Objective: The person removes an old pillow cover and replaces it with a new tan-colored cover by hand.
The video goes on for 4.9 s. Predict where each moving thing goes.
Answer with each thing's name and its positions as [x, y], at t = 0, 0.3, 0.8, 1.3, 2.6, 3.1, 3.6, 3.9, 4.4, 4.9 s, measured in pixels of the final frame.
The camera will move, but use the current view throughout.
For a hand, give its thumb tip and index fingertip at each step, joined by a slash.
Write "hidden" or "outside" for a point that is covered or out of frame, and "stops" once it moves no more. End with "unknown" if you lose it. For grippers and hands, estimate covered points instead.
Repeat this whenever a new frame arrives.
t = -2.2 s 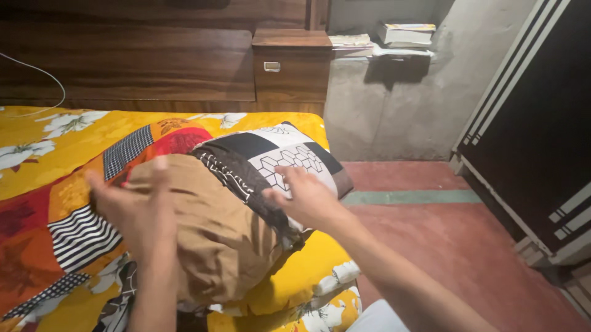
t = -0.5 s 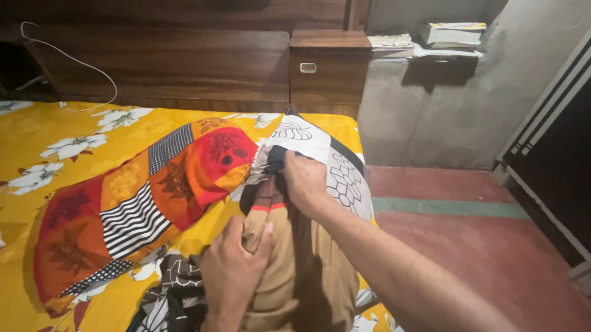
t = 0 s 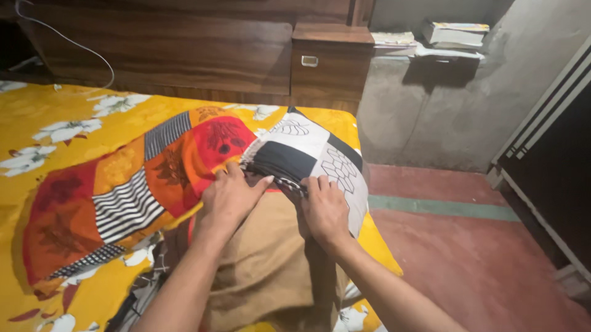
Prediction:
tan and brown pillow with red stripes: [272, 235] [271, 232] [286, 233] [286, 231] [264, 223] [232, 189] [224, 148] [176, 121] [195, 153] [204, 159]
black and white patterned pillowcase: [305, 161] [313, 156] [312, 159] [307, 153] [309, 155] [352, 146] [323, 133] [323, 130] [307, 128] [324, 132]
left hand: [268, 179]/[230, 167] [256, 176]/[231, 165] [252, 179]/[238, 171] [248, 183]/[223, 197] [194, 166]/[182, 167] [310, 211]/[304, 161] [258, 114]/[255, 87] [244, 118]/[241, 92] [243, 102]/[241, 93] [247, 120]/[245, 108]
right hand: [304, 199]/[304, 184] [331, 223]/[331, 205] [372, 214]/[373, 204] [296, 201]/[297, 173] [327, 215]/[330, 202] [304, 130]/[309, 125] [279, 112]/[278, 89] [285, 101]/[285, 85] [294, 118]/[309, 114] [327, 137]/[337, 136]

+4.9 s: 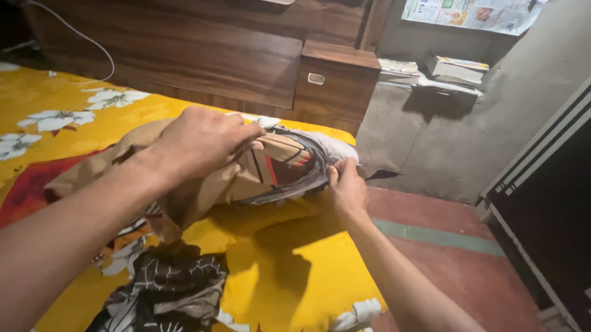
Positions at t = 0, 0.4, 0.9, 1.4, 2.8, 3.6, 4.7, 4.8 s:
tan and brown pillow with red stripes: [203, 180] [205, 189] [238, 239] [212, 188] [234, 231] [228, 215] [218, 236] [211, 222]
black and white patterned pillowcase: [328, 161] [338, 193] [317, 180] [326, 139] [330, 147] [352, 162] [328, 177] [330, 173]
left hand: [255, 144]/[254, 131] [292, 213]/[292, 197] [240, 177]/[198, 162] [277, 106]/[243, 92] [292, 174]/[276, 140] [284, 169]/[279, 120] [311, 175]/[284, 123] [317, 242]/[298, 166]
right hand: [331, 167]/[341, 167] [314, 175]/[323, 150] [318, 239]/[323, 234] [305, 207]/[313, 197] [306, 161]/[289, 124] [345, 161]/[343, 138] [315, 171]/[310, 179] [304, 147]/[297, 163]

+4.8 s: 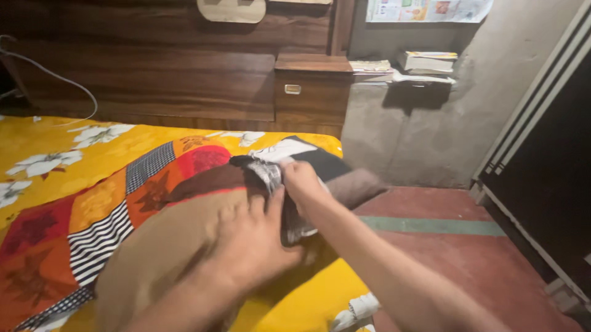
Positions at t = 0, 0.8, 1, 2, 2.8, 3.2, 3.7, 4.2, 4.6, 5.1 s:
tan and brown pillow with red stripes: [199, 244] [163, 194] [162, 202] [214, 239] [236, 273] [238, 272] [156, 232] [152, 257] [157, 290] [144, 267]
black and white patterned pillowcase: [309, 180] [318, 170] [312, 166] [330, 181] [339, 215] [346, 196] [315, 173] [322, 173] [321, 194] [311, 172]
left hand: [301, 249]/[274, 179] [254, 157]/[231, 136] [254, 164]/[225, 141] [269, 199]/[240, 188] [245, 207]/[221, 191] [255, 183]/[234, 182] [267, 171]/[243, 150] [274, 198]/[249, 166] [272, 233]/[253, 205] [250, 194]/[235, 167]
right hand: [281, 160]/[277, 176] [261, 153]/[278, 133] [268, 161]/[269, 132] [272, 172]/[293, 142] [290, 215]/[298, 204] [305, 184]/[298, 187] [273, 159]/[296, 139] [280, 165]/[284, 152] [392, 150]/[393, 145] [264, 185]/[264, 155]

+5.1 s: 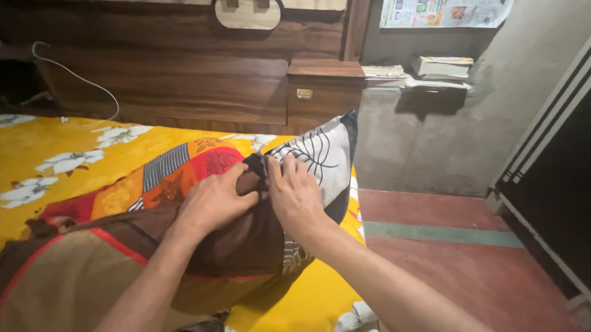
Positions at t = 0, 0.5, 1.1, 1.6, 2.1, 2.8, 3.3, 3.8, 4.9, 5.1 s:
tan and brown pillow with red stripes: [152, 263] [158, 279] [171, 256] [171, 263] [181, 245] [191, 230] [198, 228] [173, 227] [197, 231] [189, 218]
black and white patterned pillowcase: [319, 175] [322, 188] [325, 189] [324, 185] [320, 168] [312, 208] [316, 206] [313, 179] [336, 174] [336, 168]
left hand: [258, 195]/[243, 168] [277, 223]/[271, 199] [313, 176]/[287, 161] [309, 179]/[295, 167] [275, 150]/[260, 142] [266, 219]/[260, 213] [261, 266]/[266, 217] [238, 155]/[234, 134] [281, 169]/[270, 156] [274, 161]/[259, 139]
right hand: [272, 187]/[273, 157] [311, 165]/[305, 133] [320, 174]/[315, 143] [324, 170]/[324, 138] [318, 199]/[322, 178] [259, 263]/[286, 231] [276, 226]/[285, 221] [262, 124]/[262, 97] [333, 158]/[329, 121] [320, 155]/[324, 130]

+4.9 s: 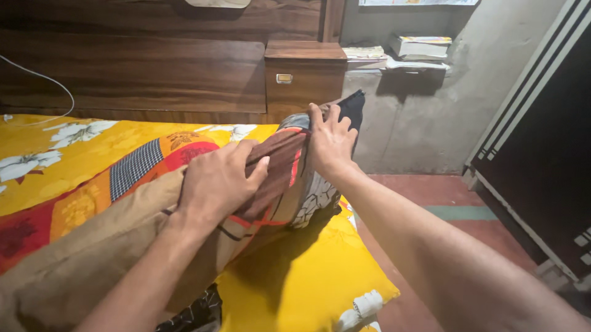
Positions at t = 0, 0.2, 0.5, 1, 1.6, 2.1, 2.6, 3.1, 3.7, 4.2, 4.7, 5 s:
tan and brown pillow with red stripes: [175, 235] [165, 221] [171, 223] [212, 245] [248, 267] [244, 277] [240, 284] [152, 236] [167, 268] [191, 263] [200, 256] [209, 260]
black and white patterned pillowcase: [323, 161] [324, 155] [325, 145] [341, 165] [363, 184] [371, 216] [384, 224] [315, 156] [329, 176] [333, 170] [346, 171] [359, 181]
left hand: [265, 161]/[252, 147] [257, 153]/[238, 129] [266, 154]/[253, 126] [306, 192]/[289, 164] [281, 177]/[274, 173] [263, 205]/[236, 197] [263, 205]/[238, 202] [268, 163]/[235, 145] [288, 181]/[257, 161] [288, 184]/[274, 164] [299, 173]/[279, 141] [336, 174]/[313, 154]
right hand: [320, 145]/[313, 106] [305, 142]/[309, 116] [269, 141]/[280, 118] [344, 136]/[333, 114] [353, 202]/[319, 171] [347, 248]/[337, 216] [313, 206]/[318, 191] [305, 188]/[315, 169] [278, 168]/[287, 148] [313, 157]/[311, 131] [318, 152]/[326, 137] [346, 161]/[347, 139]

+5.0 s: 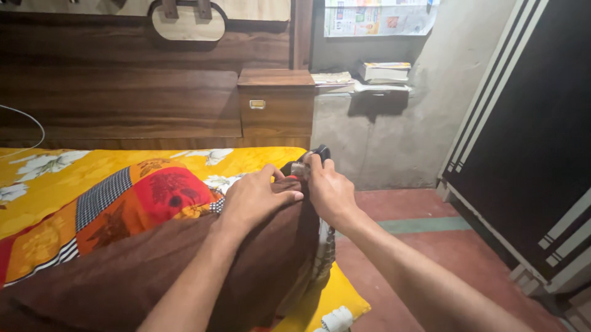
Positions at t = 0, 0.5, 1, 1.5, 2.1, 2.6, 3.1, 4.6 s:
tan and brown pillow with red stripes: [175, 290] [195, 284] [170, 268] [172, 292] [167, 300] [169, 302] [159, 311] [231, 267]
black and white patterned pillowcase: [319, 203] [338, 257] [315, 195] [238, 77] [109, 157] [81, 225] stops
left hand: [300, 197]/[278, 178] [272, 191]/[252, 177] [189, 161]/[179, 164] [215, 201]/[203, 190] [236, 211]/[217, 197] [228, 204]/[210, 198] [176, 251]/[151, 229] [152, 218]/[157, 217]
right hand: [312, 183]/[311, 162] [327, 219]/[330, 202] [333, 168]/[320, 141] [261, 35]/outside [182, 102]/[146, 84] [193, 187]/[200, 182] [213, 228]/[207, 184] [271, 167]/[273, 165]

